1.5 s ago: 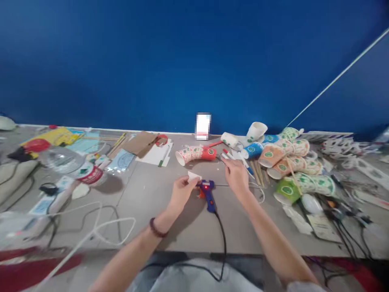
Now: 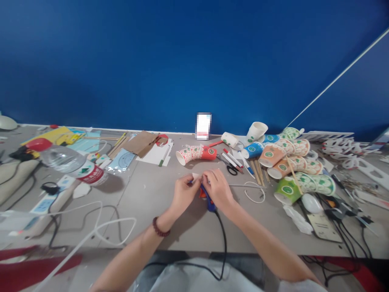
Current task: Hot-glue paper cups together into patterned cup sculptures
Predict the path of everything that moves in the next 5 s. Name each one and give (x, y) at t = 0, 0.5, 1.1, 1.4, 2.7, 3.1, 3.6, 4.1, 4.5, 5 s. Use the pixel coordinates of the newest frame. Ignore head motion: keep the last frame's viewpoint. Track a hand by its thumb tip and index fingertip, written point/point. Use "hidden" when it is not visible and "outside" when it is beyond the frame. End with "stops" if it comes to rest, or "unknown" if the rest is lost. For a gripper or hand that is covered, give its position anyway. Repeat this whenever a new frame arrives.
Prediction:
small patterned paper cutout: (196, 176) (197, 176) (199, 181) (201, 181) (202, 178) (201, 182) (203, 182) (203, 182) (201, 184) (191, 176)
left hand: (203, 178)/(200, 185) (202, 178)/(202, 179) (201, 177)/(194, 177) (203, 178)/(197, 173) (205, 179)/(202, 176) (203, 177)/(202, 178) (203, 177)/(203, 179) (202, 176)/(200, 178) (200, 176)/(195, 177) (188, 170)/(187, 167)
right hand: (204, 176)/(200, 179) (233, 163)/(228, 165) (229, 161)/(227, 160) (216, 167)/(214, 169) (204, 175)/(202, 177) (205, 176)/(201, 177) (206, 175)/(202, 179) (228, 164)/(226, 164) (232, 160)/(231, 166) (212, 167)/(207, 168)

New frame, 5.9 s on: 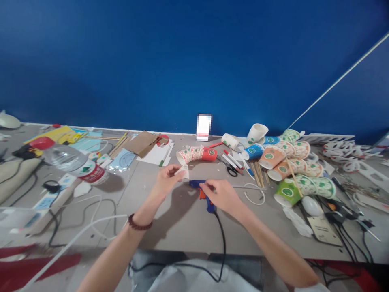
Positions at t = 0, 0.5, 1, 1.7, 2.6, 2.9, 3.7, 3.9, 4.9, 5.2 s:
small patterned paper cutout: (184, 172) (177, 171) (171, 170) (183, 172) (184, 176) stops
blue hot glue gun: (206, 189) (206, 188) (206, 187) (225, 178) (214, 183) (213, 183) stops
left hand: (188, 171)/(185, 171) (170, 169)/(173, 170) (174, 171)/(173, 170) (185, 172)/(182, 166) (187, 174)/(185, 177) stops
right hand: (200, 184)/(205, 195) (203, 197)/(214, 205) (205, 193)/(213, 202) (217, 191)/(219, 195) (204, 191)/(206, 192) (204, 192)/(206, 195) (204, 193)/(206, 194) (205, 192)/(206, 194) (205, 194)/(208, 197) (205, 195)/(208, 199)

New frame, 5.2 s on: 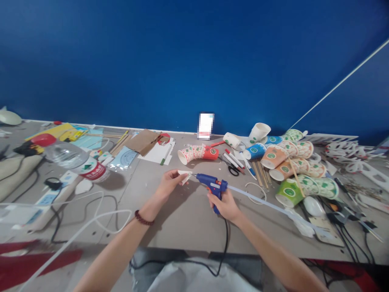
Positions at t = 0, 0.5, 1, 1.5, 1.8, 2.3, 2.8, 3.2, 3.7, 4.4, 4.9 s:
small patterned paper cutout: (186, 175) (186, 175) (186, 175) (186, 176) (187, 176) (187, 176) (180, 170) (167, 162) (165, 161) (169, 162) (175, 162)
blue hot glue gun: (214, 185) (214, 184) (214, 183) (215, 183) (215, 184) (214, 183) (214, 182) (209, 193) (203, 197) stops
left hand: (190, 174)/(186, 178) (190, 174)/(187, 177) (189, 173)/(186, 177) (190, 174)/(187, 178) (190, 175)/(186, 180) (189, 174)/(186, 178) (184, 169)/(182, 169) (166, 160)/(164, 161) (164, 159)/(163, 162) (171, 163)/(173, 161) (172, 167)/(179, 162)
right hand: (206, 194)/(209, 198) (206, 193)/(207, 195) (205, 193)/(206, 192) (207, 192)/(206, 191) (206, 193)/(206, 191) (206, 193)/(206, 192) (208, 189)/(206, 196) (205, 199)/(203, 207) (200, 201)/(205, 212) (193, 174)/(196, 171) (194, 162)/(186, 152)

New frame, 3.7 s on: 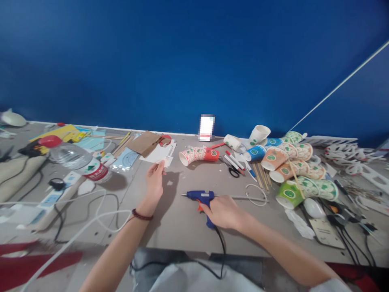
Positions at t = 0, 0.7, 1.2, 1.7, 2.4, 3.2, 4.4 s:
small patterned paper cutout: (167, 162) (170, 163) (176, 164) (181, 166) hidden hidden (180, 171)
red paper cup sculpture: (199, 154) (199, 154) (198, 157) (201, 162) (203, 164) stops
left hand: (165, 161)/(165, 164) (172, 165)/(175, 162) (174, 168)/(180, 164) (175, 172)/(185, 166) (174, 172)/(184, 166) (174, 172)/(184, 166) (180, 166)/(174, 156)
right hand: (201, 203)/(206, 213) (194, 175)/(197, 172) (194, 164)/(187, 154) (199, 167)/(189, 155) stops

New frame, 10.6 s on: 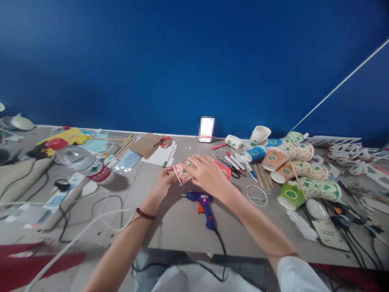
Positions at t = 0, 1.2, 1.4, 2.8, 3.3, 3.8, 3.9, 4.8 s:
small patterned paper cutout: hidden (187, 163) (192, 159) (182, 151) (176, 159) (173, 164) (173, 165) hidden
red paper cup sculpture: (201, 170) (210, 159) (214, 157) (207, 148) (195, 152) stops
right hand: (193, 177)/(182, 166) (206, 163)/(196, 152) (208, 160)/(202, 148) (201, 151)/(192, 142) (189, 156)/(182, 148) (186, 163)/(179, 151) (190, 157)/(186, 147) (236, 149)/(232, 148)

